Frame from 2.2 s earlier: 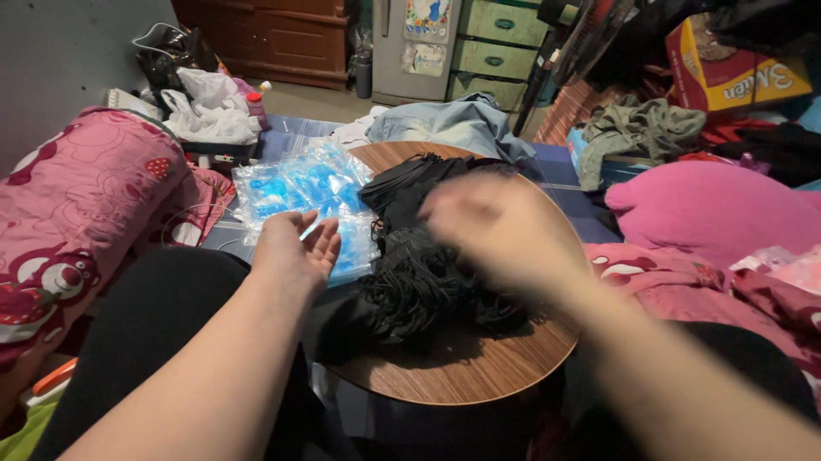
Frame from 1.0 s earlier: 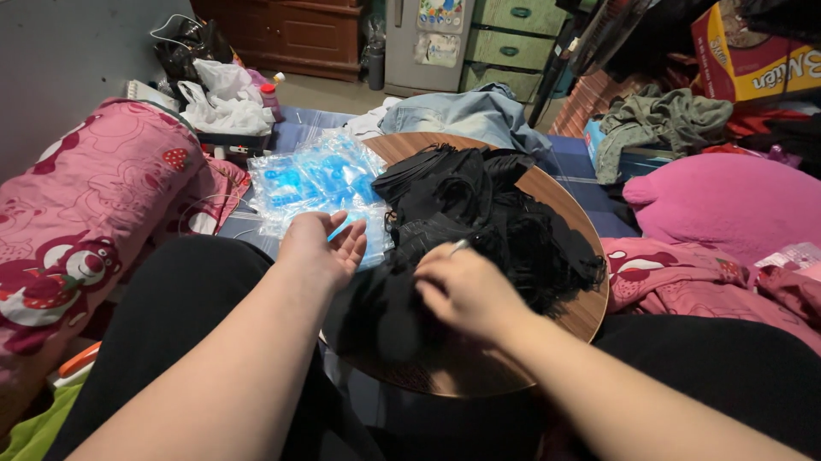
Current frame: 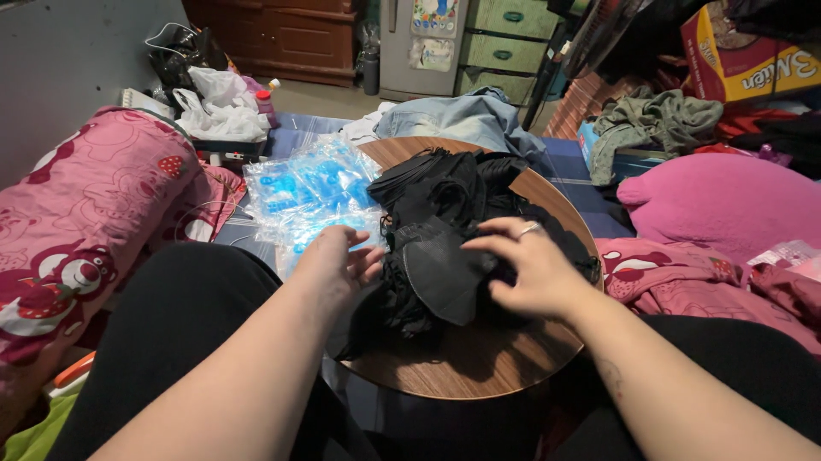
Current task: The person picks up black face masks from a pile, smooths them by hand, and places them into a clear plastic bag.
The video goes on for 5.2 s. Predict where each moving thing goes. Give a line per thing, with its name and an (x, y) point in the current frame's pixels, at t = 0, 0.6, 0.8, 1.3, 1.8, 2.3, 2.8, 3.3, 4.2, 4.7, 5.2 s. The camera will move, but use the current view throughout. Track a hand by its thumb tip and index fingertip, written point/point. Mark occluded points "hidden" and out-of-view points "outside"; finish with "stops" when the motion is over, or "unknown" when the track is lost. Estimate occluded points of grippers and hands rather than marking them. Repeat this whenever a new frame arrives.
black face mask: (443, 275) (437, 278) (438, 277) (439, 276) (440, 277) (454, 298) (439, 265) (402, 243) (446, 289) (449, 291) (452, 294)
left hand: (351, 236)/(366, 239) (359, 238)/(371, 243) (362, 240)/(375, 247) (365, 241)/(379, 249) (360, 234)/(378, 242) (449, 214)/(478, 264) (427, 219)/(439, 238) (387, 200)/(398, 221) (452, 246)/(471, 257) (457, 244)/(472, 255) (464, 253)/(471, 257)
right hand: (493, 286)/(470, 245) (462, 353)/(435, 278) (460, 343)/(437, 278) (461, 338)/(440, 275) (483, 224)/(484, 231) (450, 256)/(454, 243) (482, 237)/(483, 234) (482, 300)/(451, 269) (457, 250)/(459, 236) (457, 258)/(463, 241) (457, 261)/(462, 244)

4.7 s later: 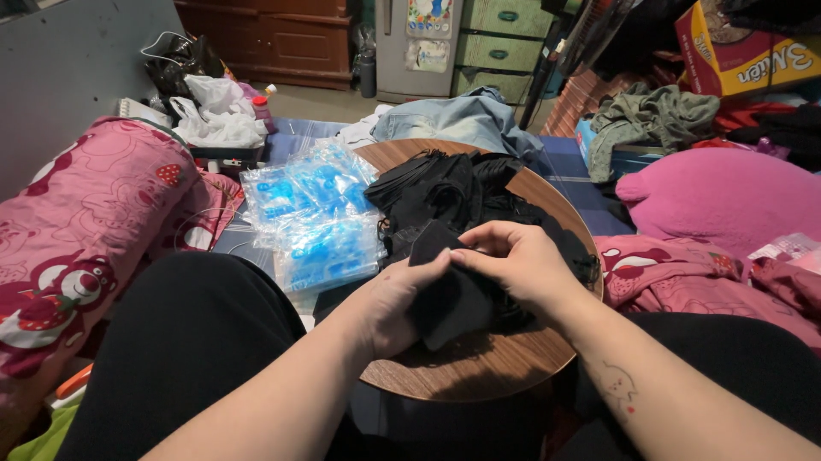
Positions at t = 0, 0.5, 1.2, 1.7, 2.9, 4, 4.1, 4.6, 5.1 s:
black face mask: (446, 292) (449, 295) (429, 276) (376, 226) (366, 232) stops
left hand: (452, 245)/(468, 256) (460, 253)/(467, 257) (445, 240)/(446, 241) (361, 197)/(364, 203) (351, 201)/(353, 214) (345, 208)/(357, 211) stops
right hand: (454, 258)/(459, 242) (453, 262)/(459, 244) (454, 260)/(456, 252) (470, 278)/(467, 269) (470, 251)/(481, 241) (405, 357)/(386, 338) (397, 366)/(373, 342) (405, 352)/(387, 343) (397, 362)/(373, 346)

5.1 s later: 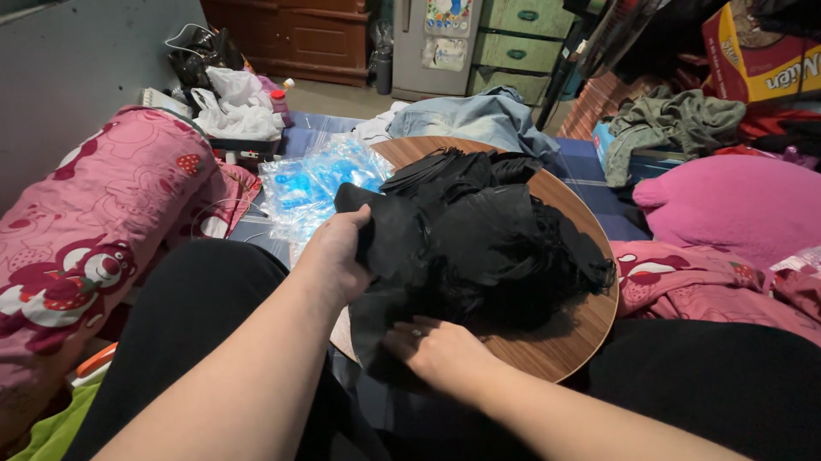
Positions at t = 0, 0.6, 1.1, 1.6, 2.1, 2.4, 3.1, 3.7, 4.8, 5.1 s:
black face mask: (387, 233) (356, 217) (440, 283) (459, 283) (459, 282) (459, 282) (454, 281) (448, 269) (458, 289) (459, 287)
black face mask: (381, 327) (454, 233) (466, 268) (468, 278) (469, 280) (465, 278) hidden hidden hidden hidden
left hand: (370, 206)/(382, 208) (349, 186)/(345, 198) (433, 229)/(453, 259) (413, 208)/(477, 258) (445, 207)/(473, 255) (441, 213)/(458, 250) (440, 204)/(450, 246) (445, 200)/(448, 245) (501, 226)/(482, 264) (484, 251)/(469, 266)
right hand: (410, 358)/(388, 341) (490, 223)/(488, 205) (474, 243)/(477, 226) (468, 254)/(471, 234) (470, 254)/(473, 235) (470, 247)/(475, 237) (453, 264)/(471, 241) (514, 202)/(518, 191) (458, 252)/(473, 244) (454, 256)/(473, 243)

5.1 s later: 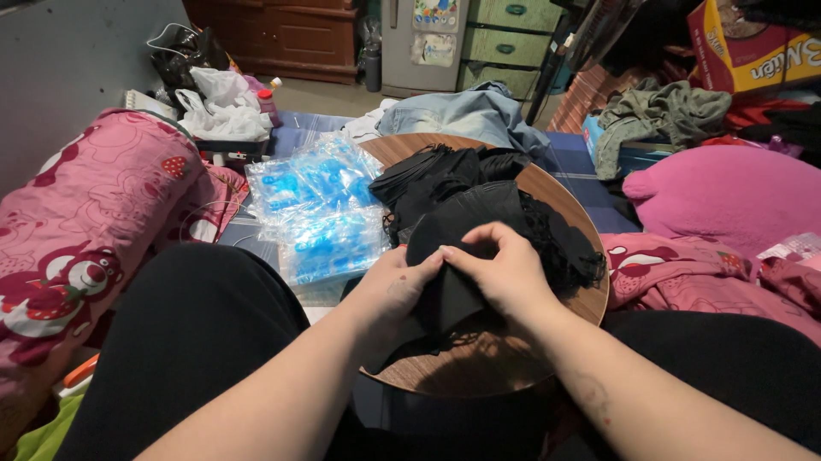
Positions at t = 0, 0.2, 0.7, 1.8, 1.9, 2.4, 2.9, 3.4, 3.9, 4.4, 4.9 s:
black face mask: (446, 284) (441, 274) (390, 253) (414, 266) (412, 269) (415, 267) (407, 270) (420, 276) (432, 282) (447, 285) (449, 285)
black face mask: hidden hidden (469, 227) (486, 214) (489, 218) (494, 218) (416, 236) (443, 263) (454, 273) (451, 282) (453, 285)
left hand: (469, 248)/(456, 263) (459, 237)/(447, 248) (382, 234)/(377, 248) (406, 242)/(397, 259) (408, 245)/(398, 261) (416, 245)/(402, 261) (416, 246)/(414, 257) (450, 251)/(448, 248) (473, 249)/(463, 255) (465, 229)/(458, 259) (472, 254)/(460, 261)
right hand: (442, 253)/(461, 240) (446, 247)/(459, 240) (479, 249)/(487, 224) (526, 205)/(536, 195) (526, 211)/(535, 205) (538, 198)/(548, 199) (444, 262)/(450, 259) (430, 256)/(454, 229) (452, 240)/(453, 239) (445, 252)/(451, 244) (450, 251)/(467, 243)

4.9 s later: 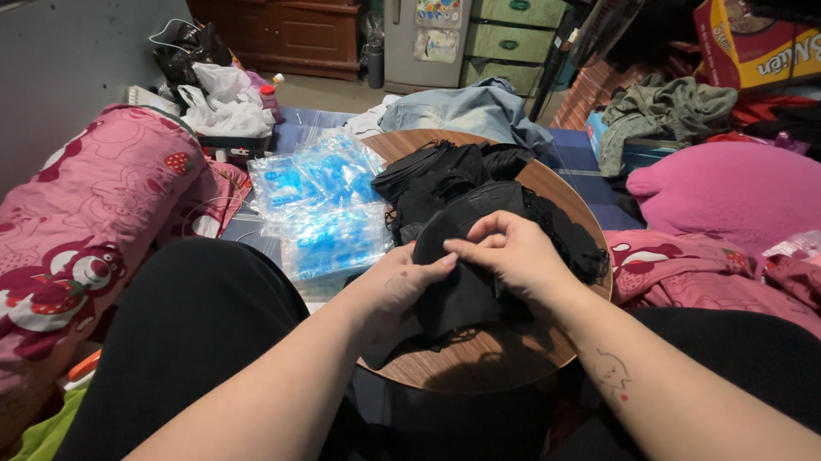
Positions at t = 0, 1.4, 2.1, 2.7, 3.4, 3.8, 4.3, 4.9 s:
black face mask: (452, 282) (394, 238) (400, 240) (407, 243) (424, 263) (435, 286) (427, 287) (453, 288)
black face mask: hidden (502, 317) (503, 336) (494, 335) (497, 269) (465, 277) (476, 267) (465, 286)
left hand: (475, 250)/(463, 258) (394, 202)/(378, 217) (396, 206)/(382, 220) (401, 208)/(381, 222) (440, 234)/(424, 245) (478, 257)/(460, 268) (467, 260)/(454, 260) (415, 204)/(454, 256)
right hand: (452, 247)/(470, 240) (499, 285)/(526, 248) (502, 318)/(510, 294) (486, 334)/(473, 298) (499, 230)/(499, 239) (462, 236)/(466, 249) (474, 231)/(479, 202) (458, 263)/(477, 226)

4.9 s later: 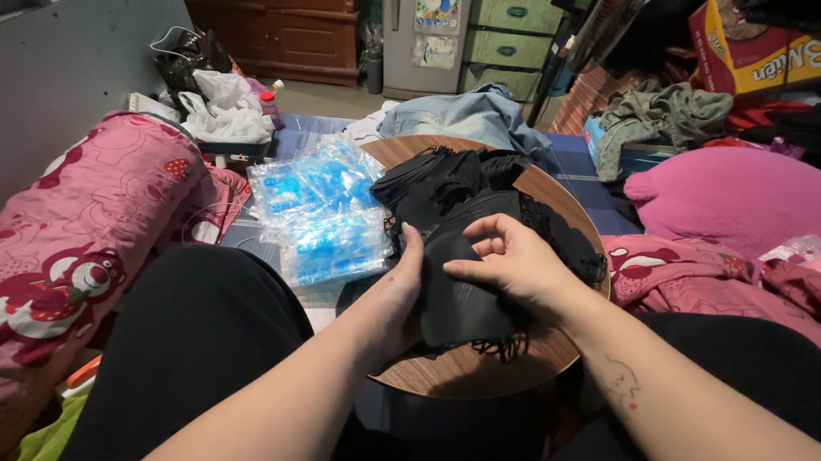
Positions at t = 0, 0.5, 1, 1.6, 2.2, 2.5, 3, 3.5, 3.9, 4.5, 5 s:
black face mask: (452, 295) (460, 299) (454, 280) (440, 273) (440, 279) (443, 279) (440, 284) (435, 276) (431, 289) (451, 290) (456, 289)
black face mask: hidden hidden hidden (486, 230) (484, 232) (484, 231) (490, 232) (439, 233) (457, 263) (464, 283) (462, 287)
left hand: (414, 212)/(453, 262) (483, 265)/(475, 280) (466, 256)/(457, 254) (449, 246)/(432, 247) (462, 257)/(435, 257) (459, 257)/(433, 258) (460, 257)/(434, 259) (437, 245)/(427, 261) (468, 272)/(461, 253) (457, 237)/(468, 251) (476, 240)/(471, 256)
right hand: (457, 270)/(476, 232) (454, 271)/(473, 235) (461, 254)/(464, 248) (483, 263)/(496, 239) (485, 265)/(499, 247) (484, 266)/(497, 248) (485, 257)/(497, 249) (473, 248)/(478, 241) (450, 255)/(474, 224) (451, 245)/(458, 239) (459, 245)/(467, 243)

